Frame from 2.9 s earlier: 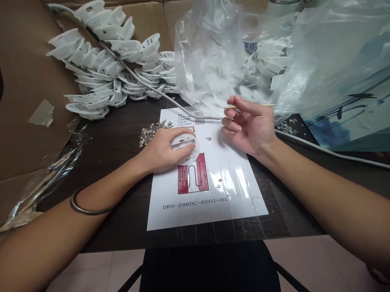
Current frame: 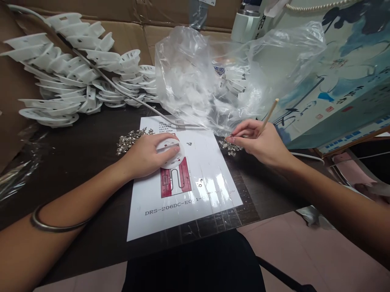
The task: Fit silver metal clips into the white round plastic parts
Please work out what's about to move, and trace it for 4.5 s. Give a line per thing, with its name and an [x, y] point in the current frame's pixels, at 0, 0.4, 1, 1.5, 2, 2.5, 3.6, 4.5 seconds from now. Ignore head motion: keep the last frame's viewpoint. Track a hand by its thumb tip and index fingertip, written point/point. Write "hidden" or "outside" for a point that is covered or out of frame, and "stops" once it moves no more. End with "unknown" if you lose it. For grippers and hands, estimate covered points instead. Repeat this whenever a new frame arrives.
white round plastic part: [169, 152] [169, 152] [178, 149] [177, 149] [178, 148] [180, 147] [177, 145] [176, 147]
thin wooden stick: [266, 121] [226, 123] [226, 125] [215, 130] [209, 138] [206, 148] [212, 148] [232, 126]
small silver metal clip: [226, 140] [191, 141] [193, 133] [188, 144] [187, 142] [188, 140] [185, 140] [187, 145]
left hand: [179, 149]/[179, 145] [179, 149]/[180, 147] [186, 142]/[187, 141] [184, 144]/[184, 144] [184, 140]/[183, 138] [187, 142]/[185, 140] [184, 138]/[183, 138] [187, 142]/[185, 139]
right hand: [225, 141]/[234, 137] [191, 142]/[190, 138] [193, 135]/[190, 132] [189, 145]/[189, 146] [191, 142]/[191, 146] [195, 143]/[192, 146] [193, 144]/[186, 143] [216, 109]/[202, 141]

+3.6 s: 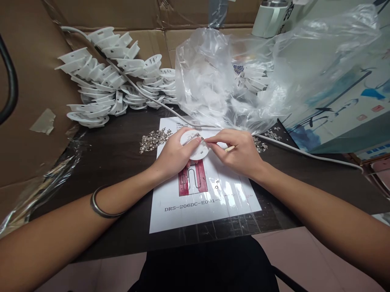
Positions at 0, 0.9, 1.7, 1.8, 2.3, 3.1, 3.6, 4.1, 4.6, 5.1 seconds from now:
thin wooden stick: [230, 148] [254, 127] [237, 135] [236, 136] [234, 138] [232, 137] [234, 135] [231, 136] stops
small silver metal clip: [203, 140] [205, 144] [206, 151] [206, 151] hidden hidden hidden hidden hidden hidden
left hand: [202, 138]/[200, 137] [205, 142]/[203, 138] [205, 147]/[203, 147] [205, 148]/[204, 147] [204, 148]/[203, 148] [204, 148]/[203, 148] [203, 149]/[205, 147] [204, 148]/[205, 149] stops
right hand: [211, 144]/[204, 143] [238, 109]/[220, 141] [205, 146]/[213, 152] [205, 147]/[212, 153] [203, 150]/[211, 154] [202, 149]/[210, 154] [203, 147]/[213, 153] stops

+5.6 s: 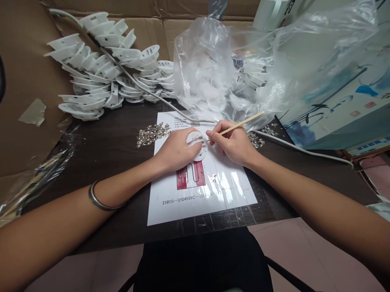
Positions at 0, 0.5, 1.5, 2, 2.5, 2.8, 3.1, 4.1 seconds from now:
white round plastic part: [196, 144] [195, 144] [195, 144] [195, 145] [196, 134] [205, 126] [205, 131] [191, 123]
thin wooden stick: [235, 127] [230, 131] [233, 128] [232, 128] [241, 138] [243, 141] [244, 146] [224, 144]
left hand: [200, 143]/[204, 141] [202, 142]/[204, 142] [203, 141]/[207, 140] [204, 141]/[207, 141] [199, 125]/[202, 120] [210, 131]/[207, 111] [213, 141]/[209, 125] [204, 139]/[190, 109]
right hand: [205, 133]/[214, 142] [200, 140]/[207, 146] [202, 136]/[209, 143] [201, 136]/[209, 142] [213, 124]/[210, 126] [212, 131]/[215, 125] [216, 132]/[218, 128] [228, 121]/[220, 107]

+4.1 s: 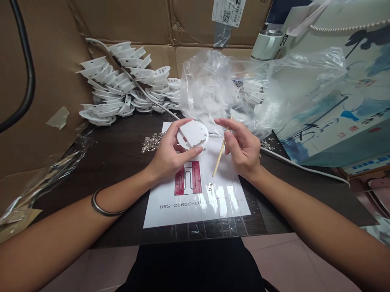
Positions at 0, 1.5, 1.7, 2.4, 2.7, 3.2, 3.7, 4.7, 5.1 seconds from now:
white round plastic part: [193, 135] [196, 139] [197, 139] [200, 141] [199, 141] [200, 139] [200, 139] [200, 142] [203, 148]
thin wooden stick: [220, 155] [227, 139] [228, 139] [230, 139] [226, 139] [221, 140] [215, 142] [229, 161] [228, 162]
left hand: [203, 149]/[193, 122] [207, 153]/[198, 127] [208, 153]/[200, 126] [211, 152]/[203, 130] [210, 150]/[202, 129] [207, 150]/[202, 125] [211, 157]/[206, 128] [207, 155]/[206, 128] [204, 157]/[206, 130]
right hand: [225, 135]/[218, 123] [206, 147]/[217, 148] [206, 146]/[216, 146] [207, 145]/[217, 146] [207, 144]/[216, 146] [204, 141]/[217, 148] [205, 141]/[219, 148] [218, 129]/[218, 158] [209, 138]/[220, 153]

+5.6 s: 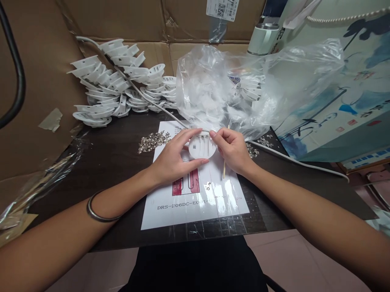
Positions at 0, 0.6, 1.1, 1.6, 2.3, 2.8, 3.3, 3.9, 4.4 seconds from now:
white round plastic part: [202, 146] [113, 34] [115, 42] [110, 44] stops
thin wooden stick: [225, 158] [226, 162] [228, 162] [226, 161] [265, 111] hidden hidden [209, 137] hidden
white round plastic part: hidden hidden hidden hidden hidden hidden hidden [181, 132] [167, 119]
small silver metal clip: hidden [200, 148] [200, 148] [200, 148] [200, 148] [200, 148] [200, 148] [194, 143] [189, 140]
left hand: [208, 161]/[205, 132] [132, 46]/[105, 13] [128, 31]/[114, 33] [183, 105]/[177, 91] [180, 141]/[178, 139] [182, 144]/[181, 145] [182, 144]/[182, 142] [180, 137]/[186, 122] [173, 128]/[161, 106]
right hand: [209, 132]/[220, 147] [208, 130]/[213, 149] [208, 131]/[214, 150] [207, 132]/[211, 150] [244, 99]/[240, 118] [234, 124]/[236, 117] unknown

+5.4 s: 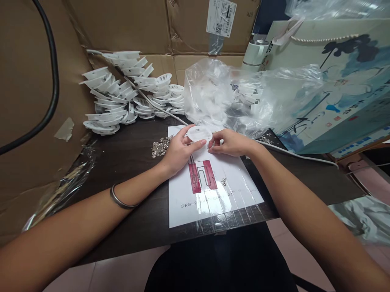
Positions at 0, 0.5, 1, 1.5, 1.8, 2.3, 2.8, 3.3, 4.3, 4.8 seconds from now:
small silver metal clip: [209, 148] [208, 146] hidden hidden hidden hidden hidden [211, 122] [208, 125] [206, 129]
right hand: [210, 151]/[211, 150] [208, 149]/[211, 150] [209, 148]/[210, 148] [208, 146]/[209, 148] [206, 143]/[207, 147] [208, 141]/[208, 145] [209, 136]/[208, 139] [211, 121]/[211, 125] [210, 125]/[210, 128] [208, 129]/[211, 134]

